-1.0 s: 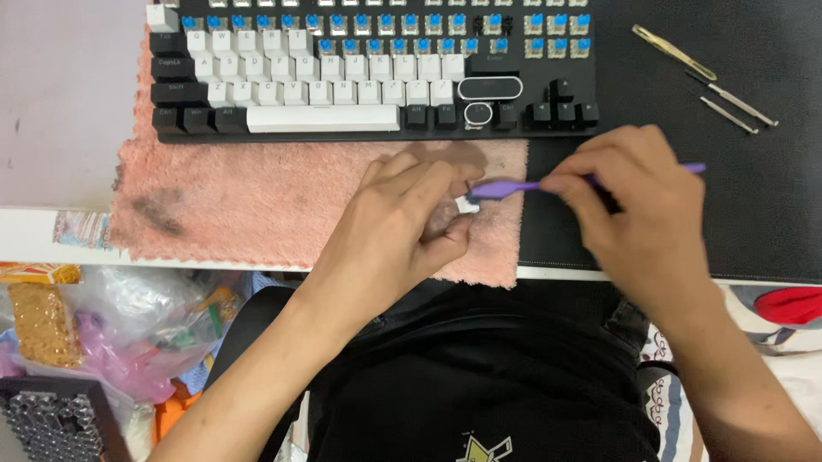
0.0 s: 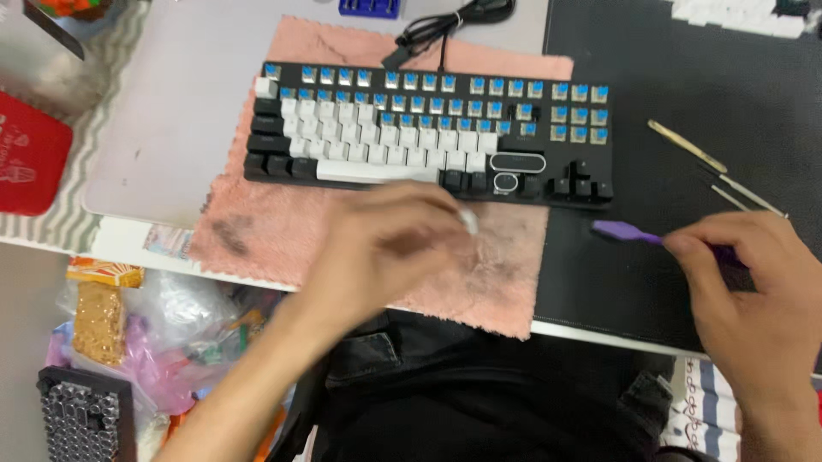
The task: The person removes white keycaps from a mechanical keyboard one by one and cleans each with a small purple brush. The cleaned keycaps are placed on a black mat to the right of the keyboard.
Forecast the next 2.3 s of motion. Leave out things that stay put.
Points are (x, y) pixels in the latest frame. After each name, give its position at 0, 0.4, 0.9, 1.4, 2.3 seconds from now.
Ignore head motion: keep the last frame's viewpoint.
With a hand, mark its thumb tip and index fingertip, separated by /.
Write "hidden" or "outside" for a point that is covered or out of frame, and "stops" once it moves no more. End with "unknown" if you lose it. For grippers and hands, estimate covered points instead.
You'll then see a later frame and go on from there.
purple toothbrush: (685, 245) (747, 242) (803, 95) (716, 12) (734, 14)
white keycap: (469, 222) (392, 112) (396, 115) stops
left hand: (470, 254)/(474, 237) (383, 126)/(389, 118) (382, 136)/(393, 118) (374, 139)/(391, 119) (373, 137)/(395, 120)
right hand: (679, 229)/(678, 240) (744, 229)/(743, 237) (740, 124)/(775, 96) (705, 14)/outside (688, 25)/(705, 6)

